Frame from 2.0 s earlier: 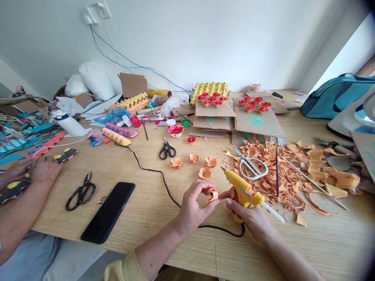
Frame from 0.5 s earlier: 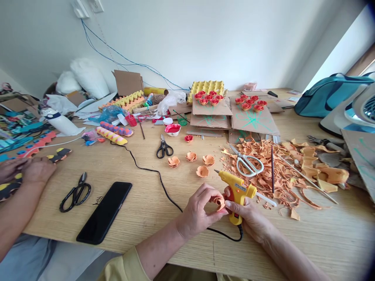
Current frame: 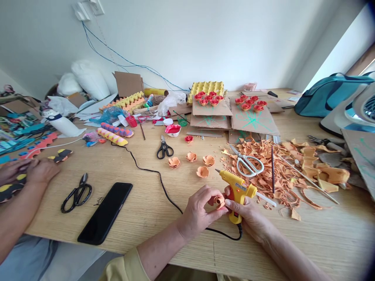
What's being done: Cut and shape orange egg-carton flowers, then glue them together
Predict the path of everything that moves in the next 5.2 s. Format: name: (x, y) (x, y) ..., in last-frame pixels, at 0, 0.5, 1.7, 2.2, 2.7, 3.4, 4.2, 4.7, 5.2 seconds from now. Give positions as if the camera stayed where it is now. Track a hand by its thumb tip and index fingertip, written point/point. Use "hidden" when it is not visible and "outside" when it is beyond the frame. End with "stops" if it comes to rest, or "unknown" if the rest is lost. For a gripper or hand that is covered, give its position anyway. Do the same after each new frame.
small orange egg-carton flower: (219, 201) (218, 201) (210, 196) (215, 203) (217, 204) stops
left hand: (228, 210)/(222, 203) (227, 208)/(221, 202) (217, 200)/(212, 197) (221, 206)/(217, 204) (224, 209)/(220, 205) (226, 208)/(223, 203) stops

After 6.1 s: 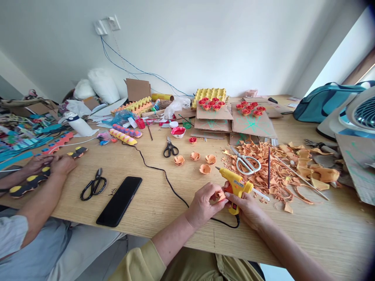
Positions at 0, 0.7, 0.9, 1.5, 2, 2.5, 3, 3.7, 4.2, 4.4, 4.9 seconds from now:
left hand: (225, 200)/(222, 198) (226, 199)/(225, 195) (225, 198)/(225, 192) (224, 198)/(224, 187) (225, 198)/(226, 188) (225, 198)/(230, 184) (224, 197)/(224, 182) (225, 197)/(224, 186) (224, 197)/(222, 186) stops

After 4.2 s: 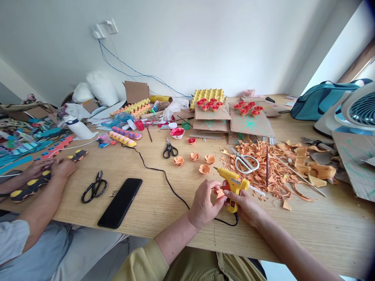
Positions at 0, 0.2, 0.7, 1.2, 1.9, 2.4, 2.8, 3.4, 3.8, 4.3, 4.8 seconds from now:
left hand: (223, 196)/(221, 185) (223, 196)/(221, 184) (222, 196)/(220, 183) (223, 196)/(223, 186) (212, 186)/(210, 181) (212, 182)/(210, 193) (223, 194)/(219, 186) (225, 196)/(223, 193) (224, 195)/(224, 187) (224, 195)/(225, 188) (222, 196)/(220, 178)

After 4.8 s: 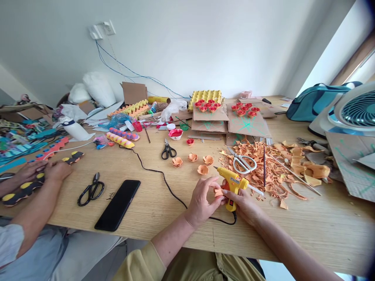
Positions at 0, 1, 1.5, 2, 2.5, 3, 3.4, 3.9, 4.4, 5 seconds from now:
small orange egg-carton flower: (218, 192) (217, 192) (217, 193) (218, 192) (219, 192) (221, 189) (222, 188) (225, 187) (224, 194) (211, 181)
left hand: (220, 196)/(219, 179) (218, 195)/(217, 176) (218, 196)/(219, 177) (211, 186)/(214, 187) (208, 183)/(211, 185) (202, 189)/(206, 195) (203, 187)/(207, 189) (211, 187)/(214, 180) (225, 200)/(226, 189) (216, 186)/(212, 179)
right hand: (223, 191)/(223, 186) (222, 191)/(223, 186) (222, 192)/(223, 188) (223, 189)/(223, 188) (223, 189)/(224, 187) (227, 186)/(226, 183) (227, 186)/(227, 183) (230, 185)/(228, 178) (226, 187)/(222, 186) (229, 187)/(224, 188)

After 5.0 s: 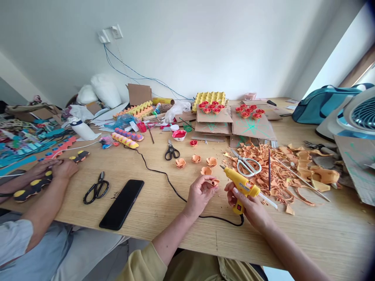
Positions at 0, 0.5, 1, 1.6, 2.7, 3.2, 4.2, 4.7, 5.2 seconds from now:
yellow hot glue gun: (241, 184) (237, 190) (236, 191) (241, 186) (236, 187) (241, 187) (237, 193) stops
small orange egg-carton flower: (215, 183) (207, 179) (207, 180) (212, 185) (221, 195) (216, 186) (209, 180) stops
left hand: (220, 188)/(216, 181) (216, 184)/(210, 176) (214, 185)/(211, 176) (217, 190)/(216, 181) (223, 199)/(223, 194) (218, 191)/(218, 182) (210, 184)/(211, 176) stops
right hand: (233, 190)/(228, 191) (230, 196)/(232, 206) (230, 197)/(232, 208) (230, 191)/(232, 198) (222, 192)/(227, 195) (231, 191)/(231, 198) (227, 199)/(228, 204) (226, 202)/(230, 205) unknown

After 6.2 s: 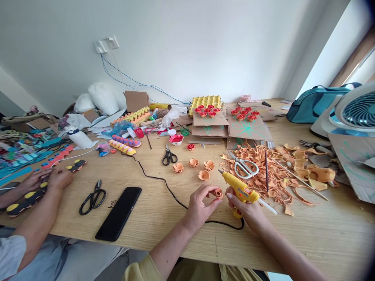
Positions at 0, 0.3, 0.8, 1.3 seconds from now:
yellow hot glue gun: (240, 188) (237, 189) (232, 193) (237, 190)
left hand: (220, 199)/(220, 191) (222, 202)/(224, 195) (221, 205)/(222, 200) (221, 202)/(225, 197)
right hand: (227, 195)/(231, 201) (222, 198)/(226, 196) (221, 200)/(224, 200) (225, 199)/(226, 199)

